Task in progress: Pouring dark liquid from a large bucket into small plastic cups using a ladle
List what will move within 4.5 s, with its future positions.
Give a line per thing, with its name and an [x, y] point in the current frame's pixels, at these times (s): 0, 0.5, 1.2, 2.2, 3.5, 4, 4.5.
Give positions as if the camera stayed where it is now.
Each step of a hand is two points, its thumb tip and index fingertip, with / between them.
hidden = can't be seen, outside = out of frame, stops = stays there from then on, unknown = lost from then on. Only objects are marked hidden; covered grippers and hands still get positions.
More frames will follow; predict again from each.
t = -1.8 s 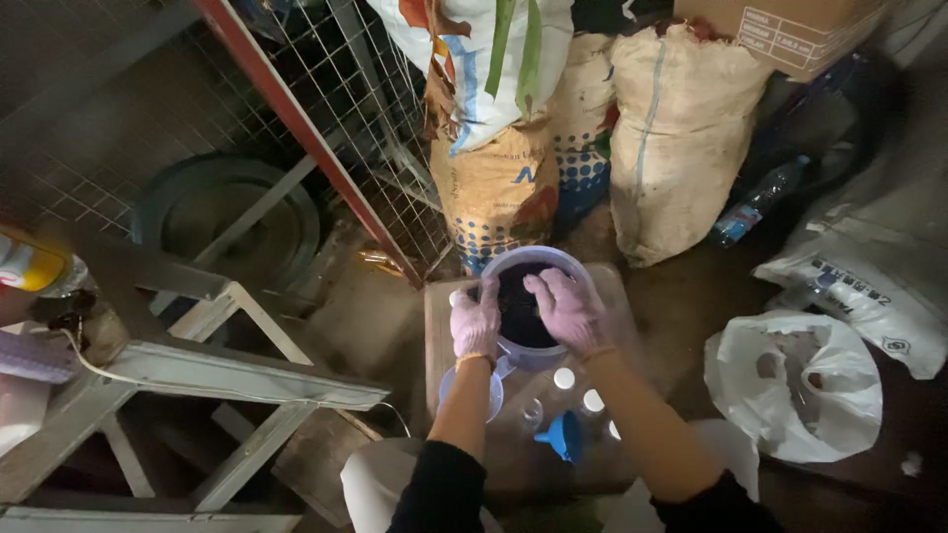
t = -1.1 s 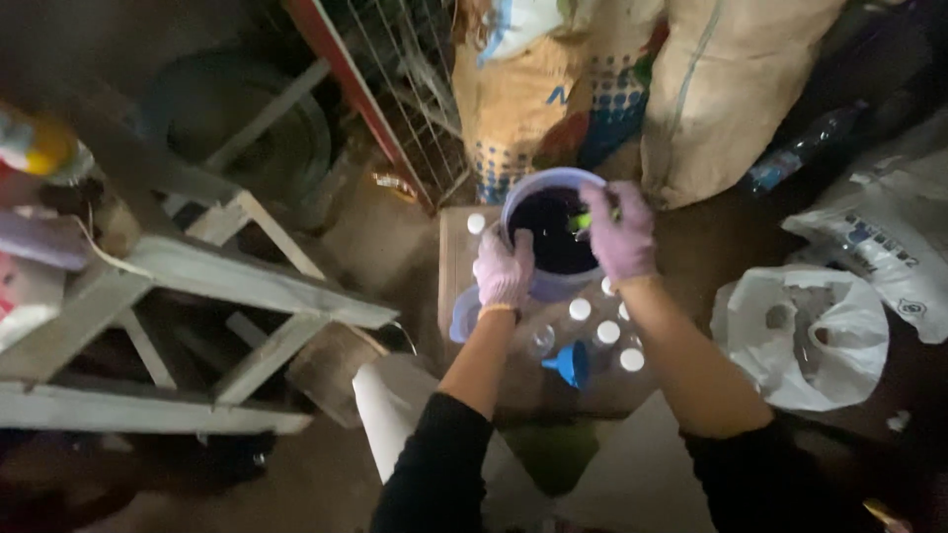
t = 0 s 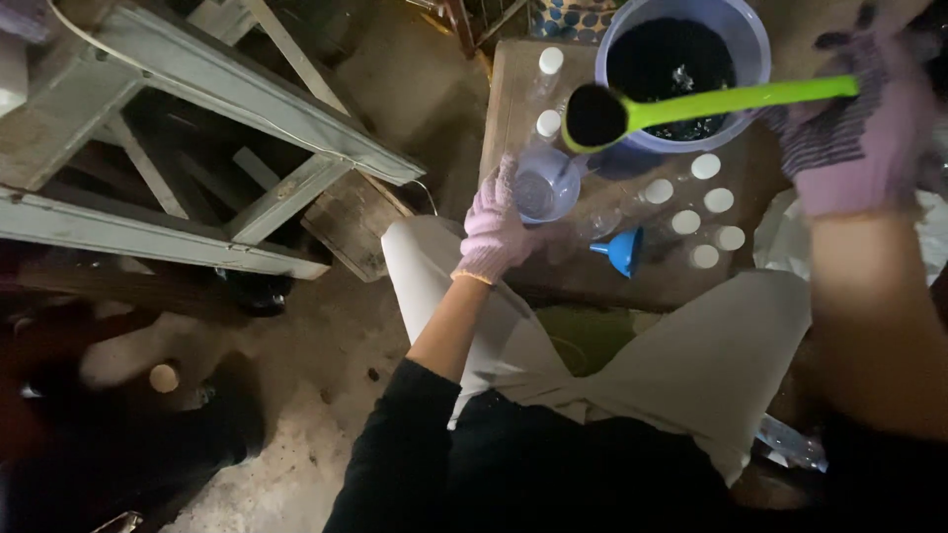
green plastic ladle: [696, 107] [599, 173] [569, 187] [709, 66] hidden hidden hidden
left hand: [569, 233]/[506, 155] [568, 227]/[507, 165] [557, 225]/[511, 172] [659, 61]/[626, 15] outside/[624, 31] outside/[614, 33] outside/[617, 34]
right hand: [881, 29]/[834, 47] [676, 109]/[667, 124] [580, 226]/[573, 225] [732, 45]/[757, 38] [698, 20]/[710, 56] [660, 60]/[675, 47] [622, 84]/[636, 83]

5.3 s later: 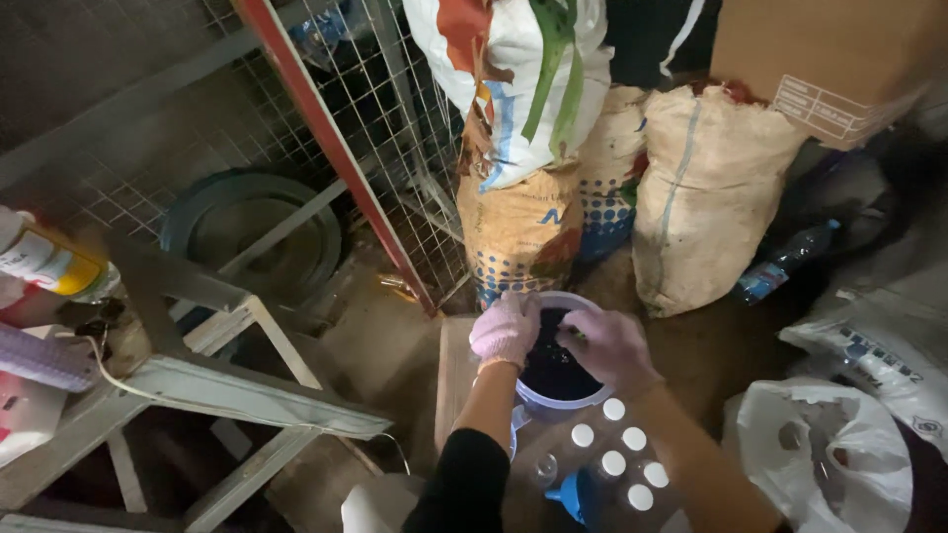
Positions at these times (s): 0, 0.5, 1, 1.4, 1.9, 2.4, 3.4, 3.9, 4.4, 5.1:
right hand: [553, 334]/[565, 319] [565, 329]/[570, 322] [574, 325]/[579, 330] [576, 327]/[575, 324] [558, 319]/[575, 327] [570, 311]/[579, 304] [553, 317]/[556, 312] [553, 323]/[559, 326] [554, 321]/[562, 321] [557, 314]/[561, 307]

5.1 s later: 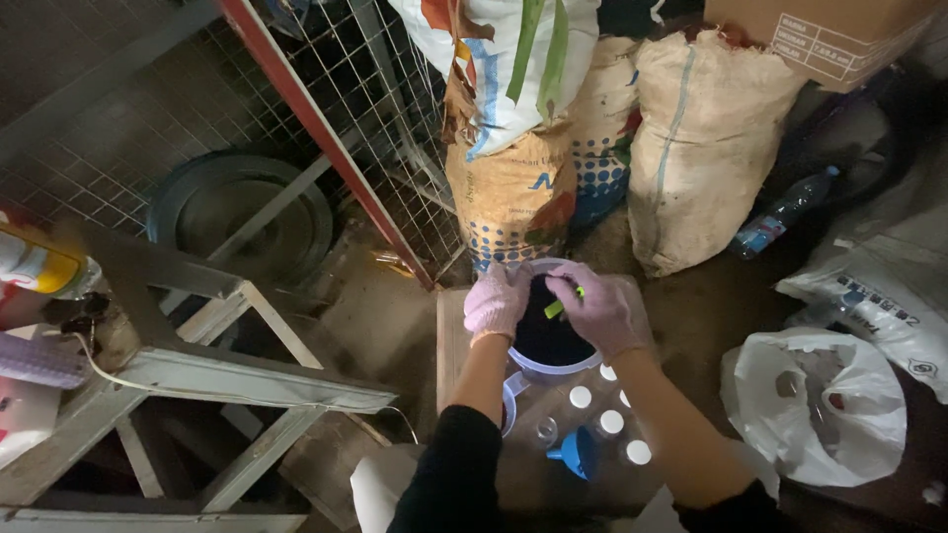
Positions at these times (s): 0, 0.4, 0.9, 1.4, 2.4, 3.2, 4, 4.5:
green plastic ladle: [558, 306] [560, 308] [561, 309] [559, 305] [555, 297] [568, 304] [565, 290] [566, 289]
right hand: [550, 279]/[554, 272] [542, 294]/[550, 289] [543, 278]/[549, 272] [549, 280]/[549, 284] [530, 289]/[541, 278] [566, 267]/[576, 266] [543, 286]/[551, 281] [544, 286]/[546, 275]

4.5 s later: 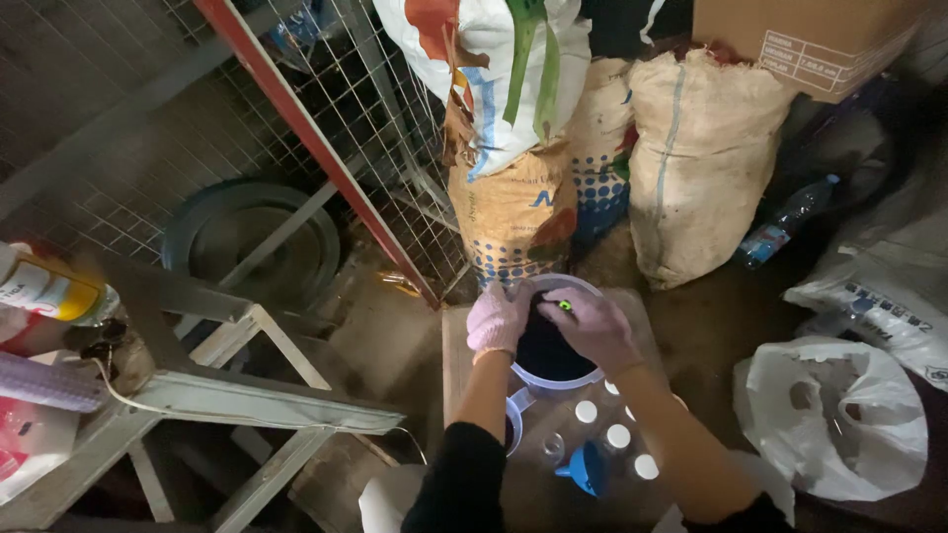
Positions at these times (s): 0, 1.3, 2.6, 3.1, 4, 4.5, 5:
green plastic ladle: [564, 305] [562, 316] [570, 322] [560, 327] [570, 318] stops
right hand: [543, 303]/[544, 293] [532, 306]/[539, 301] [547, 311]/[549, 313] [544, 296]/[550, 303] [531, 307]/[541, 305] [537, 305]/[548, 313] [542, 309]/[549, 312]

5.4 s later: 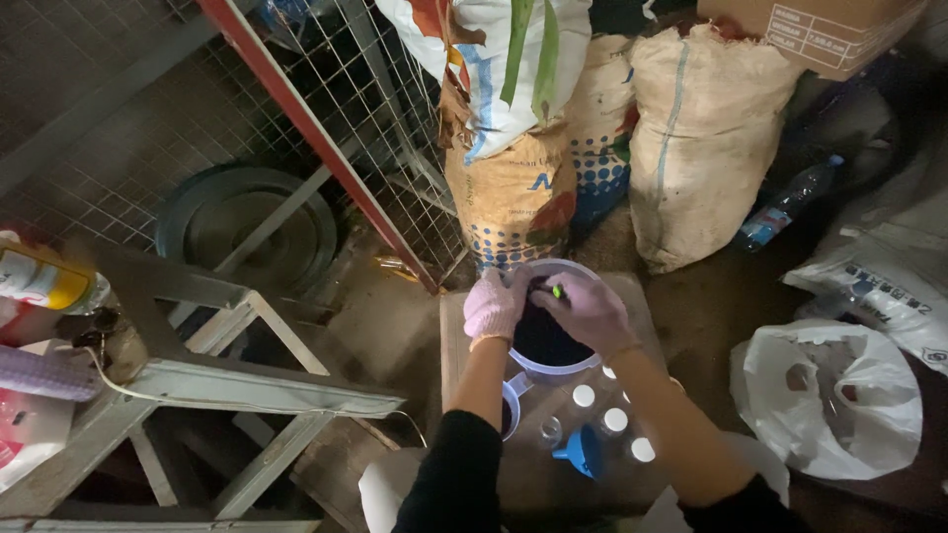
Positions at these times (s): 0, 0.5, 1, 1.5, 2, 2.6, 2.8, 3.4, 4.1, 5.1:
green plastic ladle: [557, 293] [549, 318] [549, 294] [549, 302] [548, 310] [547, 309] [547, 308] [550, 306] [553, 303] [559, 306]
right hand: [540, 283]/[543, 286] [535, 300]/[554, 302] [531, 296]/[537, 290] [532, 316]/[545, 312] [534, 295]/[557, 306] [535, 293]/[555, 299] [538, 287]/[558, 303] [535, 301]/[559, 310] [534, 301]/[552, 306] [533, 280]/[557, 291]

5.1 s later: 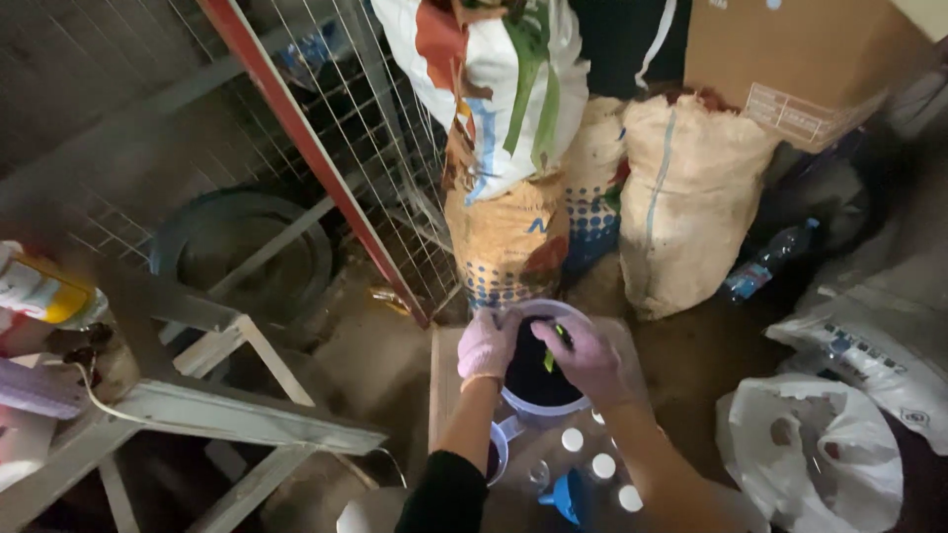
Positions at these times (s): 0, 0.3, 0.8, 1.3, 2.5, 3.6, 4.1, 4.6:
right hand: [529, 320]/[551, 333] [525, 342]/[536, 338] [539, 330]/[540, 327] [531, 347]/[548, 344] [524, 347]/[533, 348] [535, 334]/[540, 334] [528, 342]/[544, 345] [526, 344]/[540, 345]

